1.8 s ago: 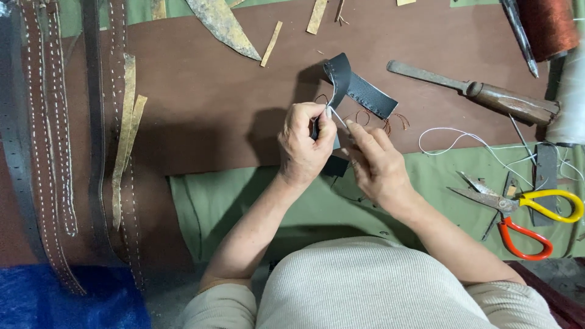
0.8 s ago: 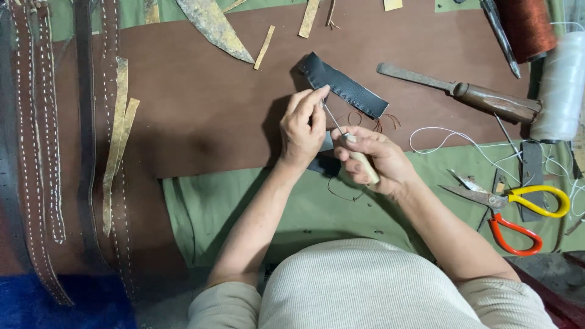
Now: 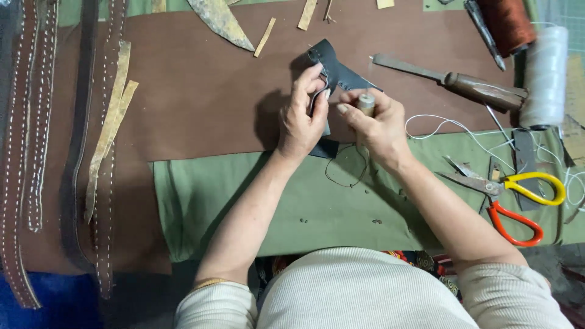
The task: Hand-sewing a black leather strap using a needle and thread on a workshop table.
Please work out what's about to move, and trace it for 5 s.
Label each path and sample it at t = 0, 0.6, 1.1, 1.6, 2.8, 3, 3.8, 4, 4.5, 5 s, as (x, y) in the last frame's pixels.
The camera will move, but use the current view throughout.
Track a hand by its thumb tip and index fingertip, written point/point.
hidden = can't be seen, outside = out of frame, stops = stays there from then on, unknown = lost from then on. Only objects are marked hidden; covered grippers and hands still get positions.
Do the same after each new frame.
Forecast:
wooden-handled sewing awl: (366, 104) (371, 80) (362, 92) (367, 86) (387, 75) (366, 90) (379, 82) (400, 68) (413, 62) (396, 69)
reddish-brown thread: (356, 155) (359, 146) (354, 148) (356, 142) (357, 130) (356, 140) (357, 137) (362, 125) (363, 121) (361, 130)
left hand: (322, 92)/(316, 66) (319, 91)/(312, 65) (329, 93)/(326, 71) (331, 93)/(326, 71) (331, 95)/(322, 73) (332, 97)/(327, 75) (337, 97)/(333, 76) (332, 96)/(327, 75) (328, 95)/(323, 73) (336, 96)/(334, 76)
right hand: (340, 105)/(344, 98) (348, 82)/(350, 84) (342, 95)/(342, 90) (343, 95)/(343, 92) (360, 73)/(360, 78) (341, 88)/(346, 88) (351, 80)/(351, 86) (375, 61)/(377, 69) (378, 59)/(386, 67) (368, 67)/(371, 79)

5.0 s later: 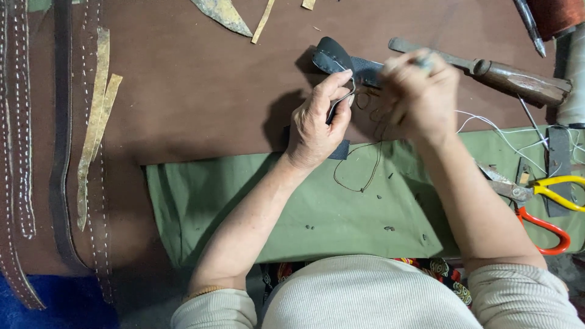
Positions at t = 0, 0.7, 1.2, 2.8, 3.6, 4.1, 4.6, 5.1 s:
black leather strap: (344, 64) (343, 67) (344, 64) (315, 65) (353, 117) (361, 117) (346, 92) (339, 86)
wooden-handled sewing awl: (420, 64) (452, 54) (398, 84) hidden (396, 99) (405, 84) (392, 105) (376, 123)
reddish-brown thread: (377, 137) (381, 123) (373, 147) hidden (490, 61) (510, 57) (418, 78) (418, 78)
left hand: (347, 96)/(346, 74) (341, 94)/(338, 71) (344, 91)/(343, 69) (311, 71)/(305, 57) (351, 126)/(360, 117) (347, 118)/(352, 116) (329, 97)/(337, 88) (328, 87)/(328, 79)
right hand: (387, 61)/(389, 76) (420, 38)/(422, 54) (368, 83)/(369, 83) unknown

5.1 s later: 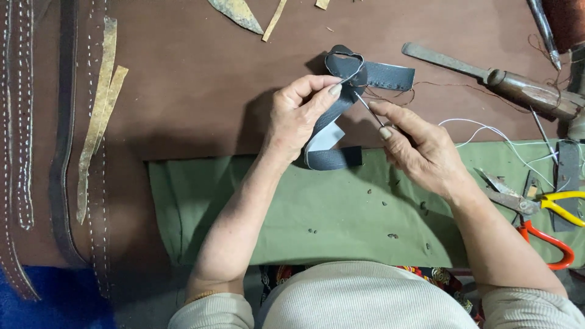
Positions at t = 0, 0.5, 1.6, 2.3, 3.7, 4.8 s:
black leather strap: (351, 88) (354, 92) (379, 119) (407, 114) (416, 132) (413, 120)
wooden-handled sewing awl: (387, 128) (383, 129) (398, 138) hidden hidden hidden
left hand: (340, 88)/(340, 80) (341, 92)/(341, 87) (364, 113)/(363, 109) (382, 130)/(385, 126) (396, 144)/(397, 147) (393, 146)/(391, 145)
right hand: (383, 132)/(371, 112) (381, 129)/(374, 121) (375, 131)/(371, 122) (406, 128)/(409, 128) (410, 125)/(422, 141) (410, 126)/(419, 146)

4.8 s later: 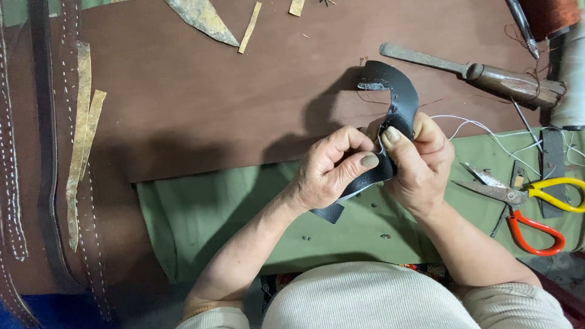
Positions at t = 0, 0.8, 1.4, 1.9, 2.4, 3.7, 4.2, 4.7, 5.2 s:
black leather strap: (391, 126) (390, 123) (388, 123) (387, 133) (391, 137) (412, 129) (363, 118) (346, 116) (358, 125)
wooden-handled sewing awl: hidden hidden hidden hidden hidden hidden hidden (362, 137) (370, 159)
reddish-brown thread: (367, 99) (367, 99) (386, 103) (402, 120) (411, 133) (435, 122) (386, 115) (386, 115) (381, 114)
left hand: (373, 155)/(371, 153) (369, 142)/(371, 136) (365, 137)/(369, 125) (376, 135)/(379, 124) (379, 134)/(386, 125) (396, 161)/(409, 153) (345, 121)/(349, 115) (334, 108)/(337, 103) (338, 122)/(343, 117)
right hand: (390, 131)/(400, 150) (392, 115)/(395, 133) (406, 131)/(410, 107) (409, 116)/(409, 126) (408, 136)/(410, 133) (401, 71)/(391, 72) (414, 127)/(414, 138) (356, 144)/(350, 145) (361, 166)/(357, 163)

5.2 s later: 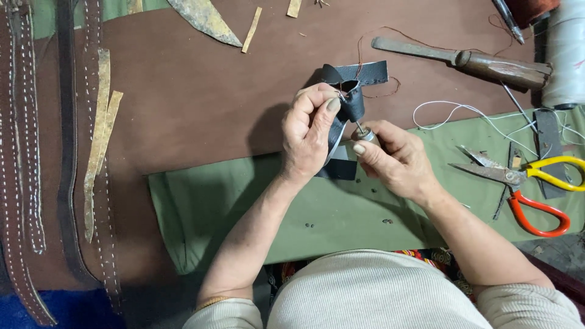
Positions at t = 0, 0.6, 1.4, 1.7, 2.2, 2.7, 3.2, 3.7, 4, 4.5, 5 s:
black leather strap: (351, 102) (360, 111) (358, 109) (362, 114) (370, 127) (380, 134) (385, 124) (392, 122) (392, 116) (313, 85) (322, 84)
wooden-handled sewing awl: (366, 138) (379, 144) (381, 141) (379, 145) (385, 153) hidden hidden hidden hidden (340, 116) (348, 119)
reddish-brown thread: (359, 60) (365, 64) (355, 68) (355, 67) (358, 69) (361, 78) (363, 78) (371, 92) (373, 88) (362, 50) (362, 50)
left hand: (333, 100)/(338, 97) (342, 108)/(346, 107) (344, 112)/(344, 109) (346, 116)/(346, 113) (355, 134)/(352, 128) (370, 139)/(368, 131) (364, 134)/(362, 127) (375, 143)/(376, 133) (374, 137)/(374, 128) (297, 88)/(298, 89) (306, 92)/(306, 92)
right hand: (358, 144)/(354, 143) (364, 151)/(373, 132) (366, 142)/(378, 123) (365, 154)/(371, 135) (373, 158)/(377, 137) (358, 141)/(358, 133) (384, 145)/(374, 127) (386, 115)/(400, 141) (383, 109)/(393, 137) outside outside

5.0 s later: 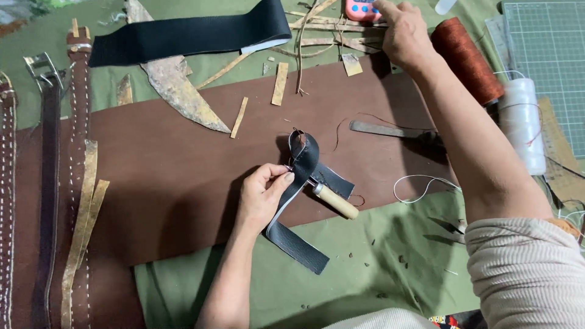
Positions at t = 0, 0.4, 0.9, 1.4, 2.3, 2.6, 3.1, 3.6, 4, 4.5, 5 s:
black leather strap: (303, 166) (303, 168) (303, 171) (312, 204) (328, 233) (326, 234) (333, 235) (322, 216) (325, 208) (338, 225) (348, 246)
wooden-handled sewing awl: (331, 198) (330, 200) (328, 200) (332, 222) (349, 245) (349, 247) (359, 254) (340, 232) (341, 234) (356, 239) (373, 243)
reddish-brown thread: (342, 126) (342, 126) (342, 126) (342, 126) (327, 153) (326, 157) (323, 151) (327, 144) (325, 140) (341, 147) (336, 153)
left hand: (289, 175)/(289, 173) (288, 176)/(289, 175) (290, 176)/(287, 174) (299, 199)/(296, 180) (304, 221)/(312, 217) (308, 222)/(315, 219) (314, 223)/(320, 225) (310, 210)/(311, 202) (313, 206)/(309, 199) (321, 223)/(318, 216) (335, 250)/(341, 235)
right hand: (400, 27)/(375, 2) (388, 18)/(359, 12) (337, 180)/(339, 172) (333, 236)/(323, 220) (348, 255)/(334, 244) (348, 256)/(335, 249) (360, 263)/(344, 256) (331, 245)/(330, 223) (335, 240)/(331, 226) (345, 245)/(353, 229) (354, 243)/(363, 233)

